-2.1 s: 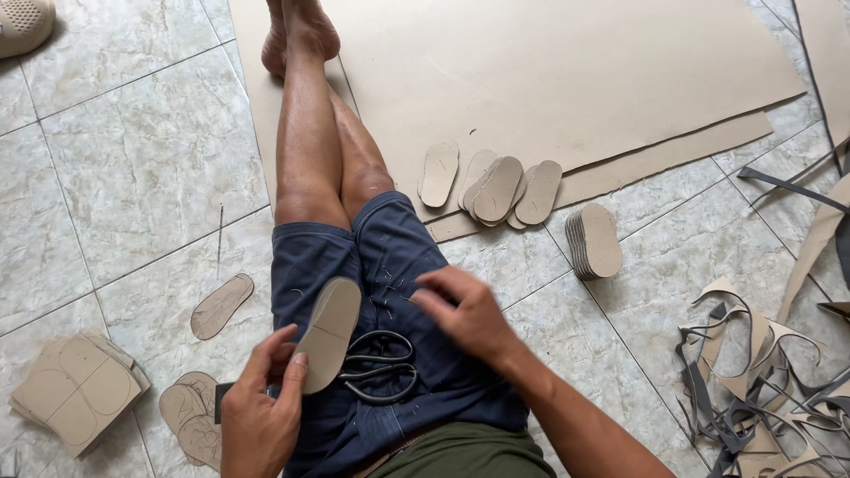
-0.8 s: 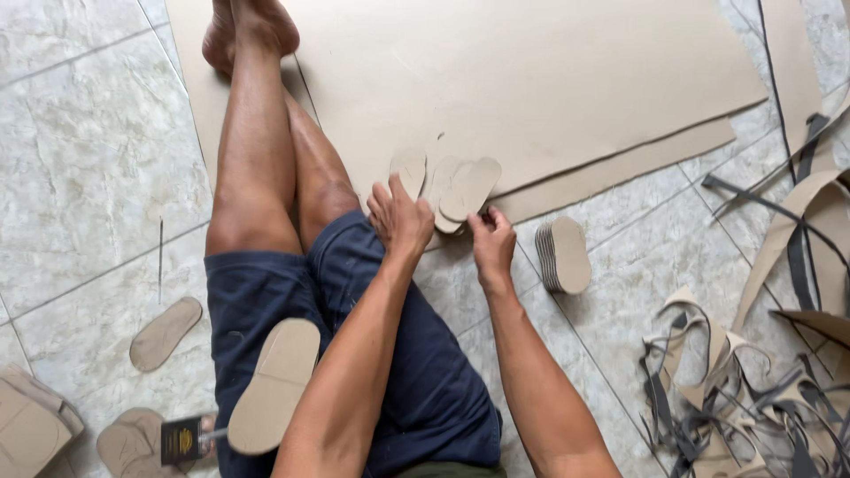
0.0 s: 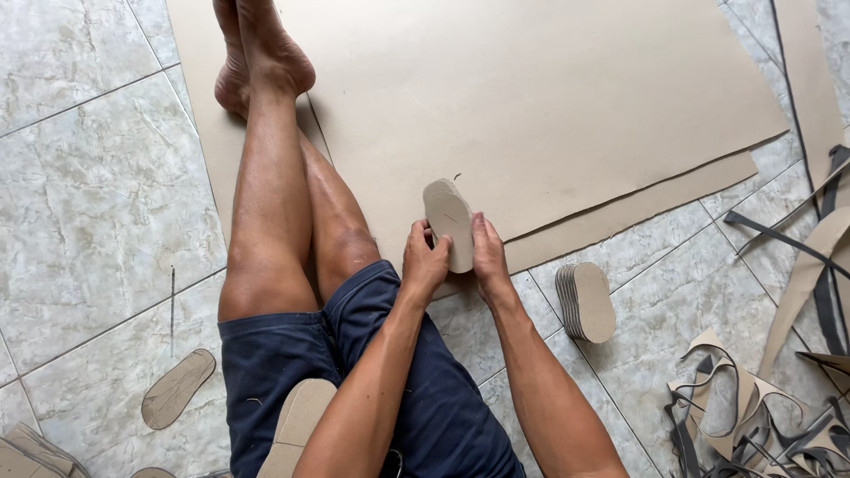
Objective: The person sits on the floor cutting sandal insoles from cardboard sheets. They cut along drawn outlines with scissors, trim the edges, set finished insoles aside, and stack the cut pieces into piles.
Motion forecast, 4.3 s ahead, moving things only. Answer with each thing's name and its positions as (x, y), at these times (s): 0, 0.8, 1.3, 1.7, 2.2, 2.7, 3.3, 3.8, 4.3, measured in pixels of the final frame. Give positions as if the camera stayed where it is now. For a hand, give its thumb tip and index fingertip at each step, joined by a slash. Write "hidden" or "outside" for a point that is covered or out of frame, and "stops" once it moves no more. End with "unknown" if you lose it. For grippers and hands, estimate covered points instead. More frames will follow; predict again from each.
stack of cardboard insoles: (449, 226) (444, 219) (434, 222) (450, 226) (461, 231) (503, 296) (453, 346) (407, 422) (355, 449)
left hand: (446, 233)/(432, 223) (471, 240)/(423, 191) (449, 237)/(401, 198) (457, 250)/(414, 206) (433, 248)/(407, 215) (447, 267)/(429, 234) (444, 347)/(444, 308) (416, 448)/(369, 366) (350, 475)/(327, 398)
right hand: (475, 196)/(455, 197) (417, 233)/(445, 196) (440, 239)/(450, 203) (449, 246)/(468, 213) (460, 256)/(480, 220) (502, 322)/(529, 289) (473, 356)/(463, 317) (428, 451)/(431, 378) (408, 459)/(394, 389)

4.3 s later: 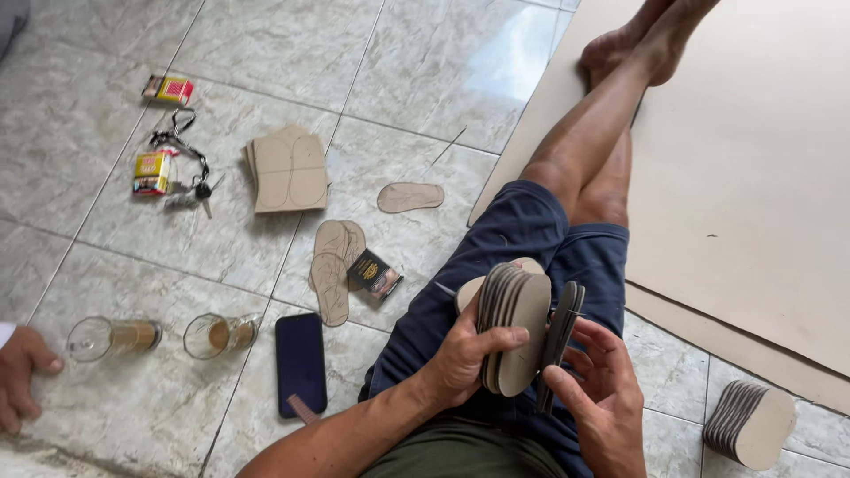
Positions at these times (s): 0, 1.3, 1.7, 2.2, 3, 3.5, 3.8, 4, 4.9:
stack of cardboard insoles: (514, 325) (553, 361) (560, 351) (600, 363) (729, 400) (707, 378) (719, 385) (717, 380) (736, 383)
left hand: (522, 330)/(525, 278) (498, 355)/(505, 301) (500, 355)/(502, 287) (507, 359)/(517, 289) (574, 381)/(585, 352) (566, 373)/(578, 357) (566, 370)/(578, 357) (565, 369)/(577, 356) (581, 380)/(631, 353)
right hand: (547, 367)/(571, 319) (566, 374)/(570, 347) (618, 381)/(628, 361) (543, 355)/(598, 307) (643, 375)/(702, 380) (636, 371)/(693, 373) (645, 365)/(690, 380) (640, 368)/(684, 382) (610, 371)/(670, 359)

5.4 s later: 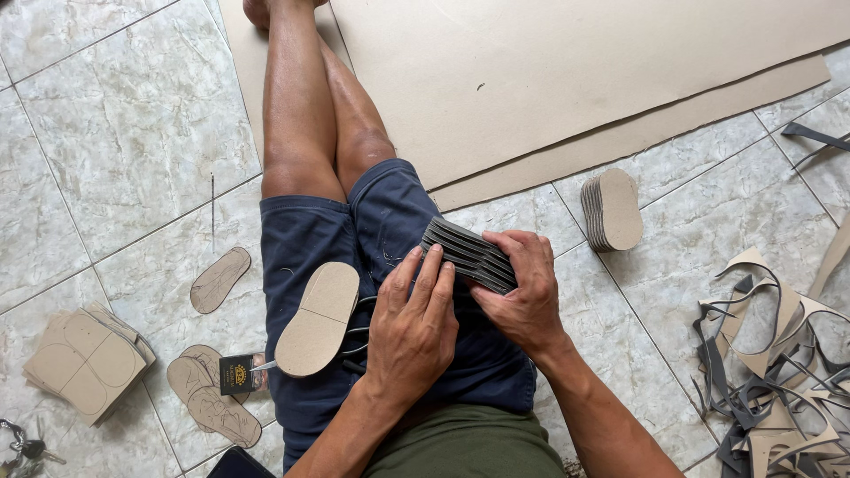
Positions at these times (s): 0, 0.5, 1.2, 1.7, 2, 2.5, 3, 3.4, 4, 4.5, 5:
stack of cardboard insoles: (470, 255) (468, 267) (550, 219) (542, 221) (555, 211) (547, 223) stops
tall stack of cardboard insoles: (611, 210) (611, 210) (611, 210) (611, 210) (611, 210) (611, 210) (595, 213) (592, 213) (477, 238) (465, 250) (451, 276)
left hand: (447, 303)/(449, 263) (449, 301)/(451, 253) (461, 311)/(457, 260) (456, 309)/(453, 265) (454, 309)/(453, 270) (451, 308)/(450, 272) (479, 309)/(481, 273) (512, 318)/(526, 262) (449, 301)/(457, 260) (451, 300)/(456, 255) (444, 305)/(440, 260)
right hand: (475, 283)/(487, 236) (473, 286)/(482, 240) (534, 245)/(566, 220) (532, 234)/(545, 217) (546, 230)/(549, 211) (551, 242)/(584, 221) (587, 221)/(622, 213) (568, 248)/(616, 213) (482, 273)/(500, 212) (479, 284)/(485, 221) (467, 308)/(462, 244)

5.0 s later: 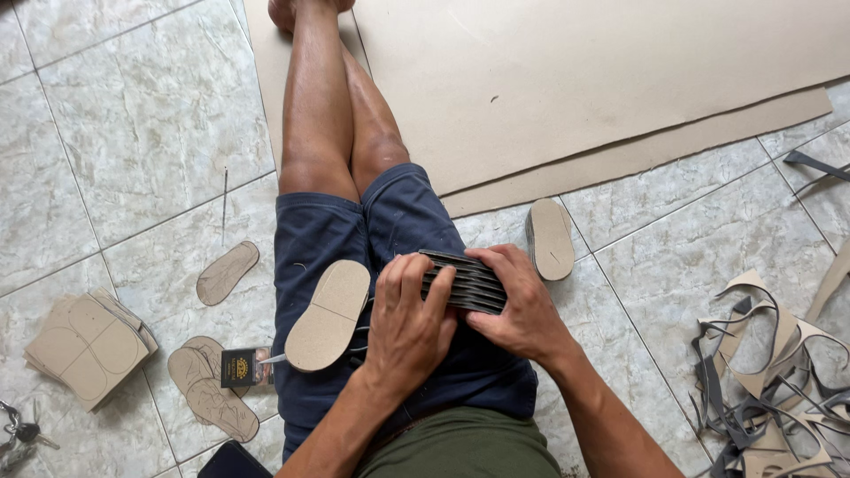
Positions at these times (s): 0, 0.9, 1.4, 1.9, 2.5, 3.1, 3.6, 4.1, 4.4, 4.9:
cardboard insoles with a cross line: (328, 315) (328, 315) (328, 315) (328, 315) (328, 315) (328, 315) (328, 315) (328, 315) (328, 315) (339, 296)
stack of cardboard insoles: (550, 239) (550, 239) (550, 239) (550, 239) (540, 238) (623, 219) (569, 234) (566, 226) (654, 206) (685, 220)
tall stack of cardboard insoles: (462, 281) (480, 300) (469, 294) (600, 225) (607, 232) (607, 232) (587, 223) (582, 217) (646, 226) (657, 237)
single cardboard insole: hidden (612, 168) (465, 129) stops
left hand: (450, 309)/(449, 265) (446, 323)/(452, 274) (450, 315)/(449, 263) (454, 310)/(450, 266) (450, 308)/(446, 269) (447, 307)/(445, 271) (447, 307)/(446, 273) (449, 303)/(448, 270) (457, 315)/(455, 280) (372, 321)/(337, 285)
right hand: (471, 313)/(471, 251) (654, 208)/(651, 191) (475, 332)/(465, 266) (606, 220)/(602, 221) (522, 249)/(546, 238) (616, 219)/(604, 224) (558, 259)/(626, 201) (556, 256)/(616, 202) (650, 214)/(660, 203) (688, 213)/(716, 187)

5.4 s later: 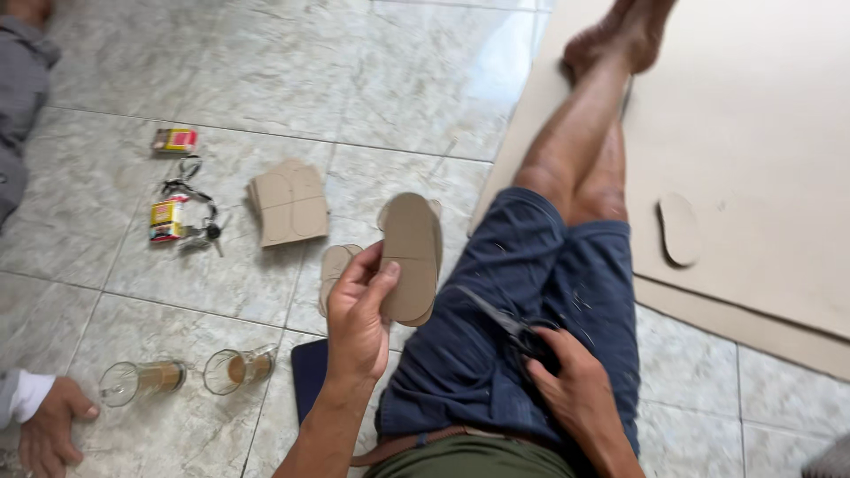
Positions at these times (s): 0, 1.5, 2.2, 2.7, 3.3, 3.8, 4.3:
cardboard insoles with a cross line: (409, 259) (712, 356) stops
black scissors: (521, 335) (599, 310) (595, 341) (538, 359) (533, 383) (542, 399) (542, 408)
cardboard sheet with drawn insole outlines: (290, 203) (302, 201) (484, 238) (498, 239) (498, 262) (509, 308) (507, 312)
left hand: (390, 267)/(392, 243) (358, 209)/(308, 180) (462, 275)/(470, 281) (493, 298)/(492, 323) (492, 318)/(490, 345) (495, 343)/(504, 361) (492, 349)/(499, 368)
right hand: (531, 359)/(539, 331) (572, 322)/(567, 316) (575, 361)/(560, 357) (532, 393)/(506, 352) (507, 425)/(517, 401) (510, 406)/(512, 385) (510, 417)/(518, 410)

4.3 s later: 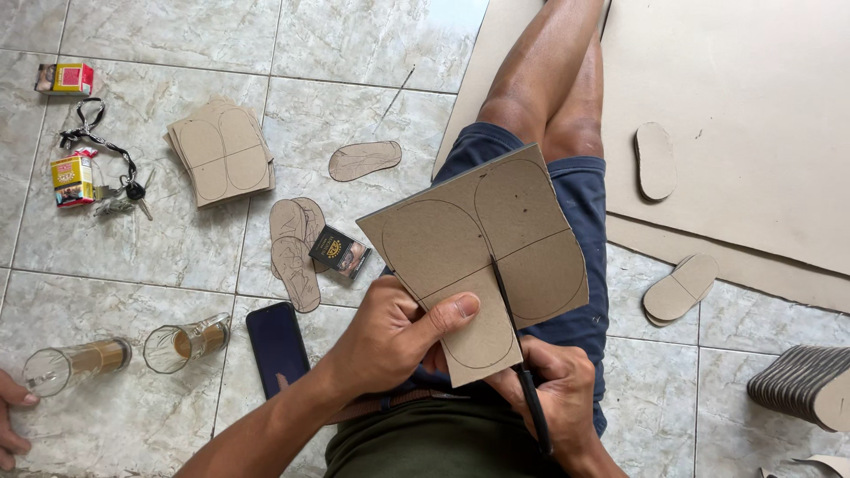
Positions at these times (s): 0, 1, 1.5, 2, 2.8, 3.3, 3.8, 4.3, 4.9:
black scissors: (519, 356) (532, 352) (527, 358) (532, 357) (528, 362) (541, 348) (540, 359) (536, 363) (534, 368)
cardboard sheet with drawn insole outlines: (481, 263) (498, 298) (488, 325) (481, 339) (443, 368) (439, 320) (425, 328) (415, 318) (412, 306)
left hand: (467, 304)/(474, 322) (466, 292)/(474, 313) (470, 310)/(478, 329) (475, 316)/(486, 333) (472, 331)/(475, 349) (471, 299)/(484, 297) (486, 318)/(502, 342) (468, 316)/(485, 333) (462, 319)/(472, 318)
right hand: (486, 365)/(494, 357) (498, 369)/(505, 358) (507, 370)/(507, 344) (504, 373)/(500, 342) (501, 385)/(505, 369) (512, 383)/(511, 355) (527, 397)/(501, 341) (523, 398)/(497, 355) (530, 401)/(497, 345)

